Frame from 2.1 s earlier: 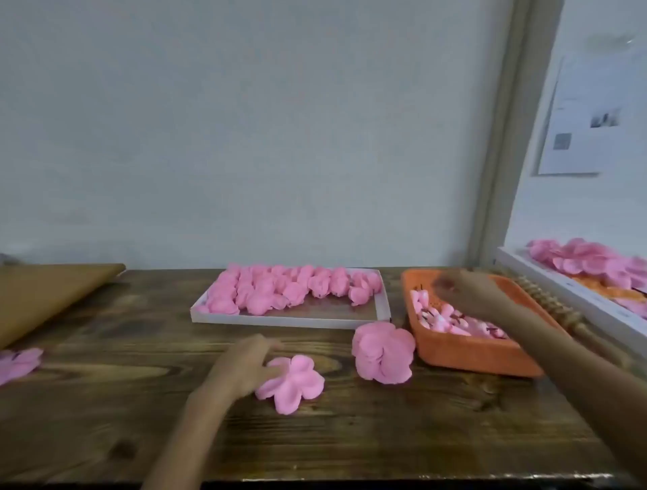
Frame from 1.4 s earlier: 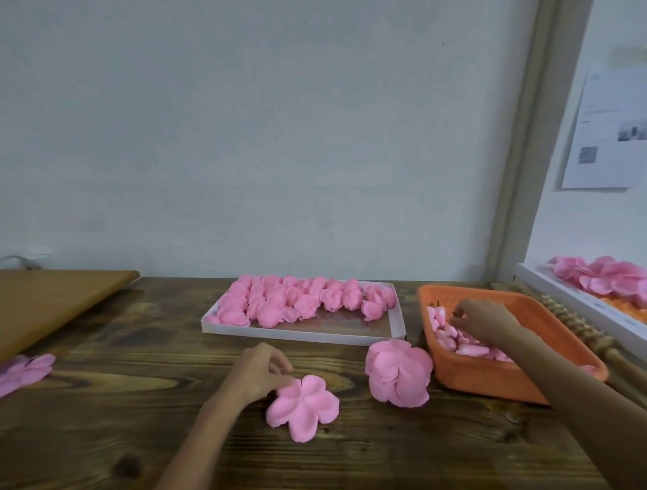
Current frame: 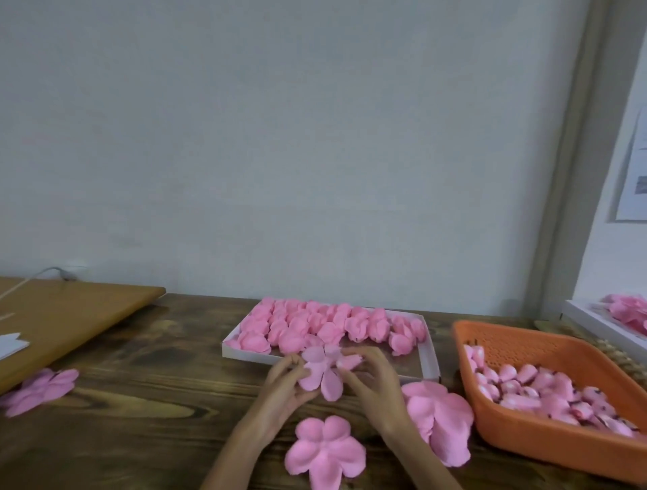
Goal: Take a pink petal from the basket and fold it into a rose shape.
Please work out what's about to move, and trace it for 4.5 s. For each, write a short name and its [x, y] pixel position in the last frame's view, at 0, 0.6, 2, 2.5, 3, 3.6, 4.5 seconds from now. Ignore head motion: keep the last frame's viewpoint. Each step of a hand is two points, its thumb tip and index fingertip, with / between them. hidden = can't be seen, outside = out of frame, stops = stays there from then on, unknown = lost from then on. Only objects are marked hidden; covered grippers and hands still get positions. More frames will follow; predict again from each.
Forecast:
pink foam rose bud core: [350, 362] [345, 363] [336, 366] [335, 366] [337, 367] stops
pink five-lobed petal sheet: [323, 369] [322, 379] [328, 376] [330, 382] [330, 384] [327, 379] [331, 383]
left hand: [311, 369]/[314, 365] [320, 381]/[308, 366] [325, 363]/[333, 357] [328, 366]/[336, 352] [329, 365]/[336, 354] [319, 368]/[321, 364] [337, 368]/[340, 364]
right hand: [342, 369]/[346, 354] [341, 369]/[340, 353] [333, 374]/[337, 365] [331, 372]/[341, 349] [330, 374]/[335, 359] [329, 378]/[334, 363] [327, 376]/[338, 376]

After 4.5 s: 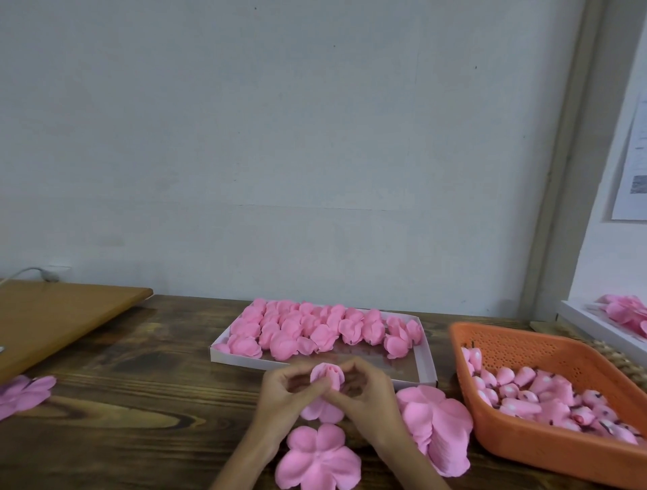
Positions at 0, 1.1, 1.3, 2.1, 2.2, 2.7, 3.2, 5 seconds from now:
pink foam rose bud core: [332, 377] [339, 362] [339, 362] [328, 375] [329, 376] [333, 372] [352, 357] [290, 382]
pink five-lobed petal sheet: [325, 390] [331, 378] [330, 378] [320, 388] [323, 391] [329, 385] [345, 373] [294, 387]
left hand: [331, 374]/[333, 370] [324, 379]/[320, 349] [319, 379]/[314, 365] [316, 370]/[308, 363] [317, 370]/[311, 364] [314, 368]/[316, 360] [327, 386]/[324, 366] [283, 347]/[310, 373]
right hand: [320, 382]/[331, 382] [326, 378]/[336, 353] [327, 379]/[336, 356] [316, 389]/[324, 376] [316, 391]/[325, 375] [322, 384]/[336, 378] [337, 372]/[349, 362] [292, 410]/[302, 393]

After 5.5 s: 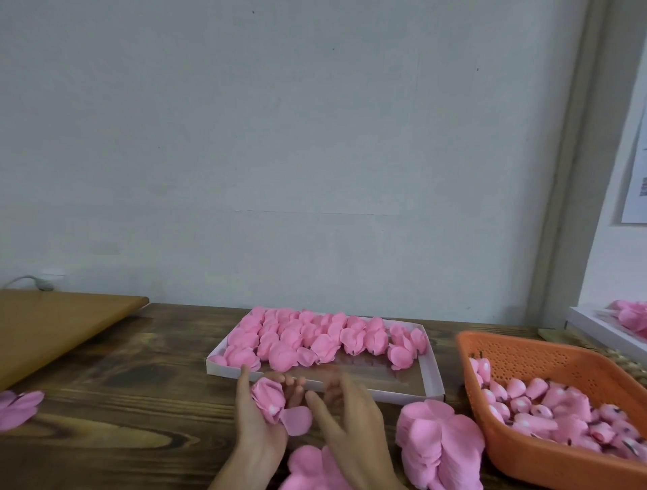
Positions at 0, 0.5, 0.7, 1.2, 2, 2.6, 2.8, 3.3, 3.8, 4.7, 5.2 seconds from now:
pink foam rose bud core: [267, 396] [269, 396] [268, 395] [272, 398] [274, 394] [279, 392] [283, 393] [278, 395] [275, 399] hidden hidden
left hand: [250, 362]/[277, 371] [253, 359]/[289, 370] [250, 360]/[286, 371] [255, 360]/[285, 391] [256, 359]/[284, 387] [270, 353]/[298, 385] [266, 354]/[298, 396] [259, 358]/[293, 394] [255, 359]/[289, 401] [260, 357]/[302, 379] [264, 352]/[304, 375]
right hand: [308, 399]/[321, 394] [289, 413]/[307, 396] [289, 414]/[309, 395] [281, 438]/[289, 430] [282, 437]/[284, 427] [291, 425]/[291, 417] [291, 412]/[300, 414] [294, 415]/[291, 407] [287, 438]/[278, 422] [294, 433]/[280, 424] [296, 421]/[282, 414]

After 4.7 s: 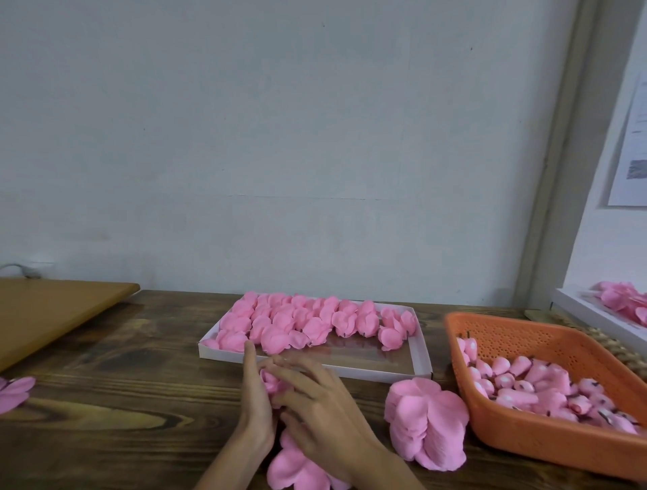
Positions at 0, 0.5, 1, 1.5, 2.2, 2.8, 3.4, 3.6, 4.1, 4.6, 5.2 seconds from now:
pink five-lobed petal sheet: [271, 382] [273, 380] [305, 352] [297, 349] [294, 346] [292, 340] [299, 340] [307, 342] [313, 343] [314, 343] [320, 345]
pink five-lobed petal sheet: [300, 468] [300, 468] [300, 468] [300, 468] [319, 442] [335, 386] [341, 377] [341, 372] [340, 365] [346, 364] [351, 360]
left hand: [251, 339]/[294, 360] [256, 334]/[296, 356] [303, 318]/[324, 336] [308, 340]/[311, 332] [300, 340]/[304, 326] [300, 330]/[296, 318] [303, 329]/[308, 316] [309, 331]/[316, 317] [317, 330]/[325, 320] [319, 331]/[324, 317] [325, 333]/[328, 322]
right hand: [285, 411]/[272, 403] [287, 400]/[273, 393] [313, 387]/[303, 347] [322, 371]/[314, 359] [307, 417]/[305, 411] [324, 365]/[328, 370] [328, 359]/[334, 364] [329, 361]/[343, 365] [327, 361]/[340, 370] [326, 362]/[338, 365] [340, 349]/[345, 364]

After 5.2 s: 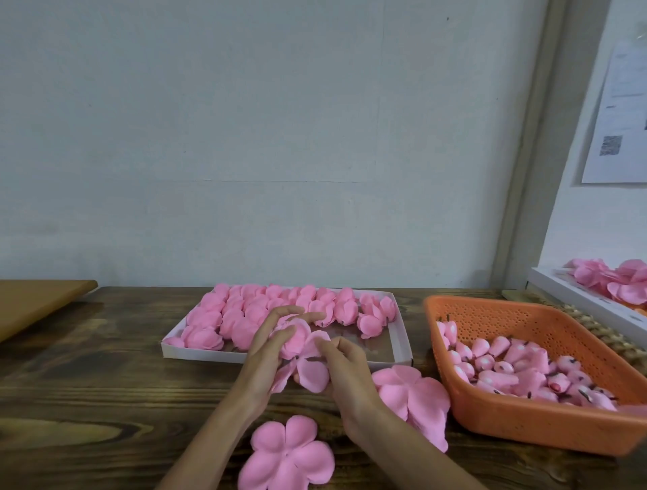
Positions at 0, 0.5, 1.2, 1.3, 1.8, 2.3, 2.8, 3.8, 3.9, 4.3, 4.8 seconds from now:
pink five-lobed petal sheet: [293, 337] [293, 340] [296, 343] [296, 343] [287, 337] [288, 338] [287, 340] [296, 343] [295, 343] [312, 322] [325, 317]
pink five-lobed petal sheet: [304, 364] [302, 368] [304, 372] [304, 371] [295, 365] [300, 359] [294, 356] [311, 364] [311, 364] [316, 351] [316, 333]
left hand: [298, 325]/[301, 312] [297, 329]/[299, 324] [304, 329]/[305, 329] [304, 328]/[305, 329] [289, 321]/[295, 318] [288, 320]/[293, 320] [291, 323]/[295, 322] [294, 318]/[309, 313] [290, 317]/[309, 310] [291, 315]/[304, 308] [307, 327]/[311, 323]
right hand: [314, 340]/[320, 356] [320, 343]/[313, 353] [310, 334]/[307, 351] [311, 337]/[306, 348] [298, 361]/[292, 342] [311, 345]/[315, 343] [303, 342]/[305, 344] [289, 359]/[293, 332] [293, 360]/[297, 331] [307, 342]/[319, 324] [319, 334]/[322, 312]

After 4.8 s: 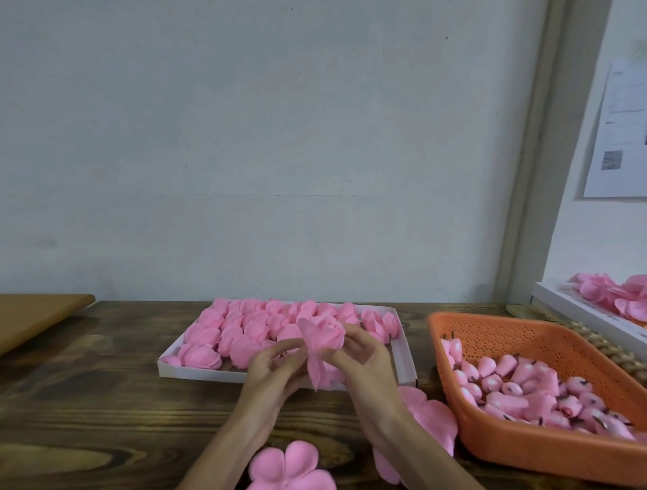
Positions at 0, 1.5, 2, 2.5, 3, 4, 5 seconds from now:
pink five-lobed petal sheet: [327, 335] [311, 352] [313, 352] [326, 342] [339, 336] [326, 346] [320, 346]
pink five-lobed petal sheet: [317, 354] [313, 372] [314, 370] [311, 367] [320, 355] [316, 371] [320, 368]
left hand: [308, 347]/[312, 342] [303, 348]/[301, 333] [301, 347]/[299, 339] [300, 339]/[297, 320] [305, 347]/[295, 329] [303, 341]/[304, 335] [313, 349]/[309, 342]
right hand: [320, 354]/[323, 331] [310, 363]/[308, 341] [310, 362]/[310, 345] [320, 363]/[320, 329] [330, 351]/[328, 326] [318, 363]/[317, 337] [316, 360]/[324, 339]

